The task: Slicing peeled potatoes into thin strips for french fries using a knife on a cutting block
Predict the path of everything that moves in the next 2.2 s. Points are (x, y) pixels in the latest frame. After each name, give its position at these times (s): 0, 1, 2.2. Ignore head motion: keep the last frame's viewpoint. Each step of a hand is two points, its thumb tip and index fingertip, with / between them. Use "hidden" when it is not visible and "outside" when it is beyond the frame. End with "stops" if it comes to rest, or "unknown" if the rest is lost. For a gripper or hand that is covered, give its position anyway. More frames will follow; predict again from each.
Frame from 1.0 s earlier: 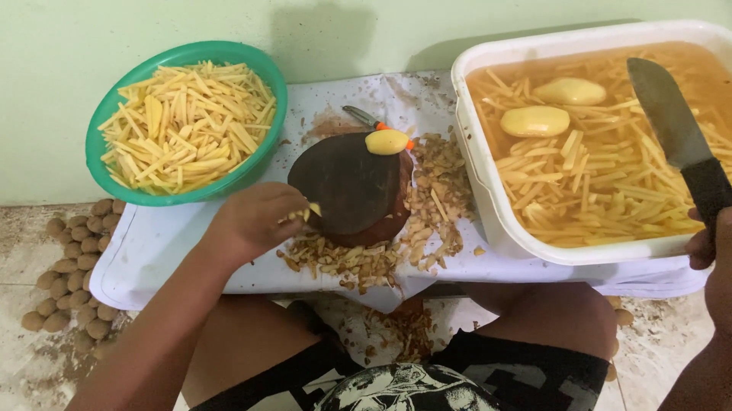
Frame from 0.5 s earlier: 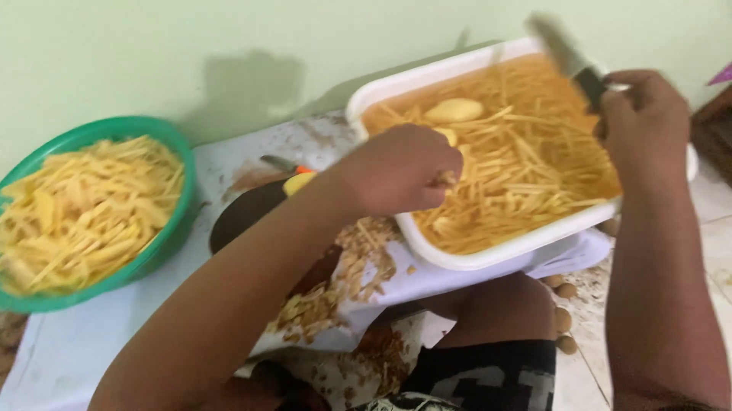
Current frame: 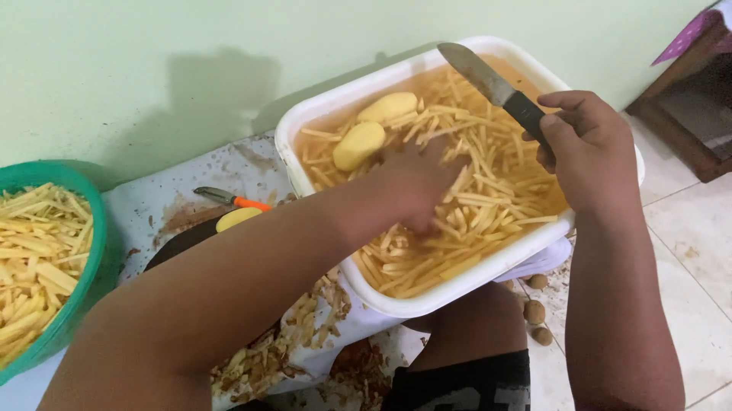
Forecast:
large knife with black handle: (501, 94) (528, 79) (522, 81)
handful of potato strips: (424, 175) (489, 113) hidden
whole peeled potato: (359, 145) hidden (414, 153)
left hand: (418, 233)/(469, 156) (457, 123)/(492, 96) (389, 188)/(414, 159)
right hand: (551, 123)/(542, 103) (572, 116)/(567, 98) (568, 115)/(560, 97)

